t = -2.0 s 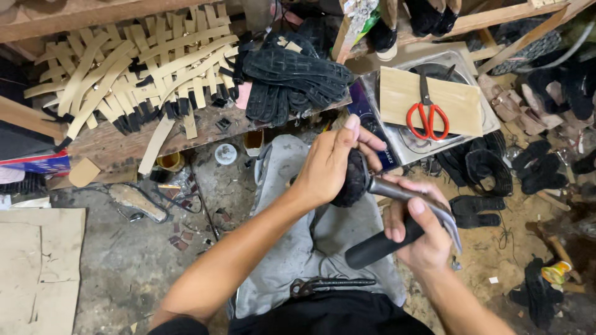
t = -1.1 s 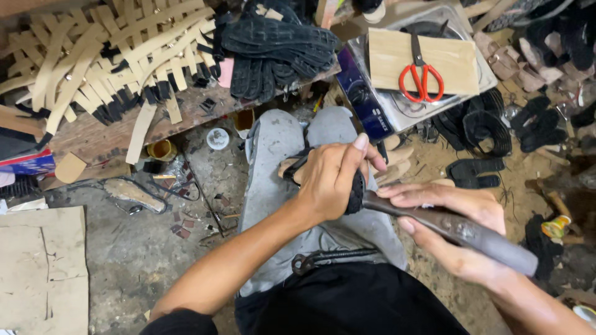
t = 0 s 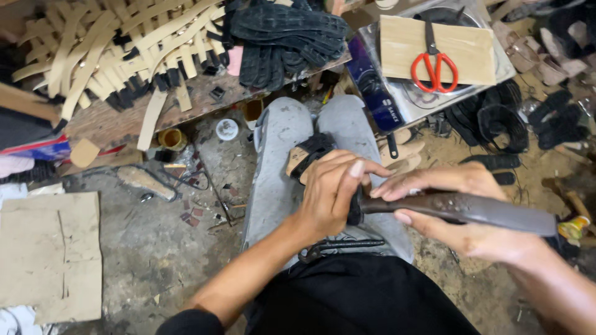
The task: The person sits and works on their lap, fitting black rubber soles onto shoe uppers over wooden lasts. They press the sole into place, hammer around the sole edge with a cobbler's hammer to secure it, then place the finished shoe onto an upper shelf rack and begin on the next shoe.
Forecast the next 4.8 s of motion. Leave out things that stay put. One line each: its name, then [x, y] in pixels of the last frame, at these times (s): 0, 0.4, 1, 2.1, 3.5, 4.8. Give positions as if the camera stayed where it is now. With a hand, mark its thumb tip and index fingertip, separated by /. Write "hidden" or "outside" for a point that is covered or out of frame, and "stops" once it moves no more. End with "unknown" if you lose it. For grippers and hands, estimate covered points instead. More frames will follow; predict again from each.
black buckled shoe on wooden last: [324, 169] [320, 179] [329, 182] [328, 190] [334, 199] [330, 221]
cobbler's hammer with black handle: [456, 208] [401, 248] [424, 259] [412, 227] [392, 187] [403, 223]
left hand: [357, 161]/[378, 168] [326, 185]/[290, 169] [337, 192]/[326, 187] [338, 200]/[310, 187] [341, 204]/[321, 188] [323, 171]/[345, 155]
right hand: [410, 216]/[399, 200] [389, 245]/[376, 228] [394, 256]/[386, 245] [382, 221]/[378, 214] [369, 173]/[365, 171] [393, 202]/[382, 195]

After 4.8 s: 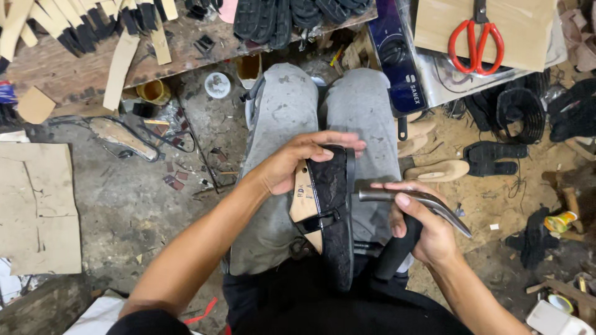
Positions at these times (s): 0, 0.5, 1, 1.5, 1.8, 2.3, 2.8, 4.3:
black buckled shoe on wooden last: [328, 209] [330, 212] [331, 213] [334, 216] [338, 220] [321, 192] [318, 180] [324, 189]
cobbler's hammer with black handle: [410, 223] [410, 210] [404, 202] [405, 195] [411, 167] [393, 175] [381, 169] [386, 176]
left hand: [328, 158]/[357, 140] [340, 149]/[351, 150] [338, 148]/[350, 149] [340, 145]/[351, 148] [344, 153]/[353, 155] [336, 125]/[344, 118] [64, 127]/[69, 101] [327, 129]/[318, 110]
right hand: [403, 199]/[390, 188] [381, 204]/[375, 193] [389, 184]/[374, 181] [391, 176]/[381, 170] [384, 160]/[379, 154] [384, 139]/[365, 136] [378, 134]/[362, 128] [381, 145]/[367, 139]

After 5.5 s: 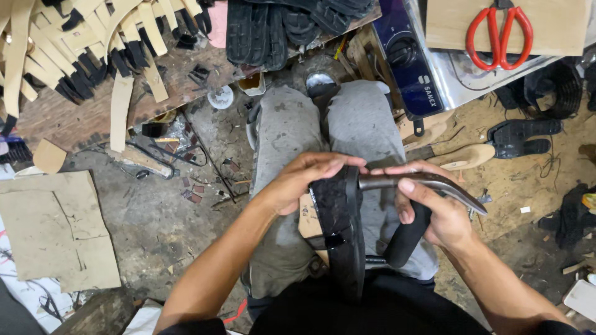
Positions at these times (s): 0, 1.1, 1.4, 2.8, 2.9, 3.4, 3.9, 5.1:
black buckled shoe on wooden last: [335, 223] [337, 225] [337, 225] [346, 235] [347, 237] [337, 215] [356, 171] [347, 170]
cobbler's hammer with black handle: [417, 207] [413, 206] [413, 206] [424, 194] [435, 179] [422, 207] [444, 231] [464, 247]
left hand: [339, 165]/[360, 164] [341, 154]/[359, 163] [341, 155]/[359, 163] [354, 160]/[363, 170] [354, 162]/[364, 169] [352, 151]/[366, 156] [379, 162]/[368, 168] [368, 199]/[357, 201]
right hand: [406, 186]/[392, 173] [404, 180]/[389, 171] [405, 181]/[389, 172] [403, 178]/[391, 168] [402, 177]/[392, 167] [412, 177]/[396, 165] [456, 202]/[436, 180] [467, 218]/[441, 194]

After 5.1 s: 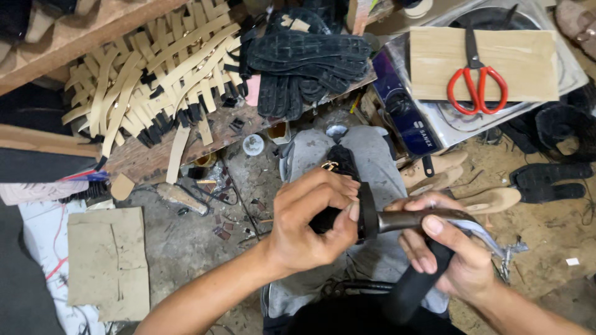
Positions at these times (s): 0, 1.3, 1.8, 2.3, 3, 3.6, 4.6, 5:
black buckled shoe on wooden last: [346, 195] [349, 203] [354, 205] [354, 204] [357, 205] [360, 207] [343, 211] [344, 173]
cobbler's hammer with black handle: [434, 248] [445, 264] [431, 256] [426, 239] [413, 210] [404, 186] [470, 203] [444, 203]
left hand: [352, 207]/[342, 207] [353, 231]/[350, 213] [358, 234]/[355, 220] [361, 237]/[353, 223] [362, 234]/[357, 221] [365, 235]/[359, 221] [287, 215]/[298, 187] [313, 160]/[300, 144]
right hand: [433, 223]/[412, 205] [413, 260]/[406, 251] [409, 240]/[403, 231] [399, 228]/[396, 219] [391, 197]/[387, 191] [375, 175]/[375, 167] [460, 171]/[448, 164] [402, 195]/[403, 182]

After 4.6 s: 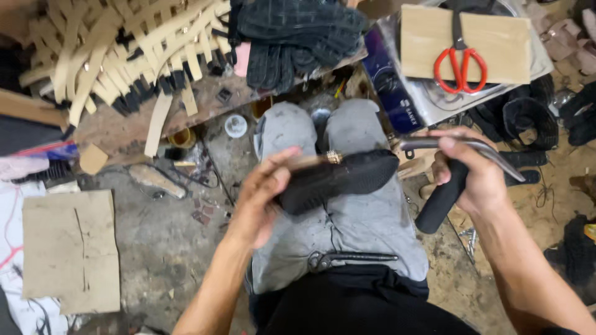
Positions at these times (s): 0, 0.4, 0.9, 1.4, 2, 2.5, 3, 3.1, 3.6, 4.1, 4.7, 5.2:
black buckled shoe on wooden last: [335, 179] [335, 145] [324, 137] [333, 116] [334, 117] [331, 124] [330, 122] [331, 122] [330, 121] [335, 120] stops
cobbler's hammer with black handle: [454, 172] [434, 164] [384, 135] hidden [378, 152] [405, 140] [490, 176] [508, 198] [452, 158] [532, 228] [317, 151] [341, 146]
left hand: [280, 181]/[289, 156] [305, 130]/[291, 114] [308, 129]/[293, 115] [288, 115]/[274, 104] [290, 114]/[275, 101] [289, 119]/[276, 104] [288, 120]/[274, 105] [286, 121]/[273, 108] [289, 117]/[276, 103] [312, 141]/[283, 102] stops
right hand: [446, 142]/[435, 135] [392, 163]/[394, 150] [356, 151]/[353, 139] [594, 171]/[547, 161] [349, 158]/[351, 163] [379, 155]/[383, 168] [435, 178]/[424, 174] [465, 191]/[456, 177] [418, 165]/[410, 177] [464, 217]/[437, 183] [313, 158]/[317, 145] [334, 154]/[337, 146]

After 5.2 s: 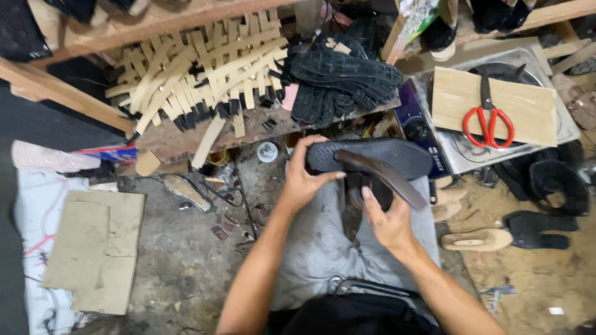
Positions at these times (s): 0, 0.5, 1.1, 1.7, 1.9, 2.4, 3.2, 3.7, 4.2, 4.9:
black buckled shoe on wooden last: [369, 156] [365, 159] [369, 167] [369, 174] [362, 174] [373, 192] [385, 187] [408, 183] [411, 184] [372, 196]
cobbler's hammer with black handle: [378, 181] [413, 189] [444, 222] [417, 318] stops
left hand: [342, 175]/[322, 141] [342, 177]/[322, 142] [311, 156]/[316, 148] [302, 146]/[331, 150] [307, 144]/[335, 151] [382, 212]/[381, 156] [400, 207]/[389, 148] [435, 208]/[422, 144] [425, 200]/[425, 148] [323, 168]/[354, 158]
right hand: [366, 189]/[368, 183] [391, 198]/[393, 195] [432, 232]/[429, 242] [412, 214]/[428, 181] [375, 213]/[396, 167] [391, 220]/[404, 170] [388, 230]/[412, 179] [402, 223]/[439, 167] [406, 221]/[440, 169] [386, 252]/[417, 206]

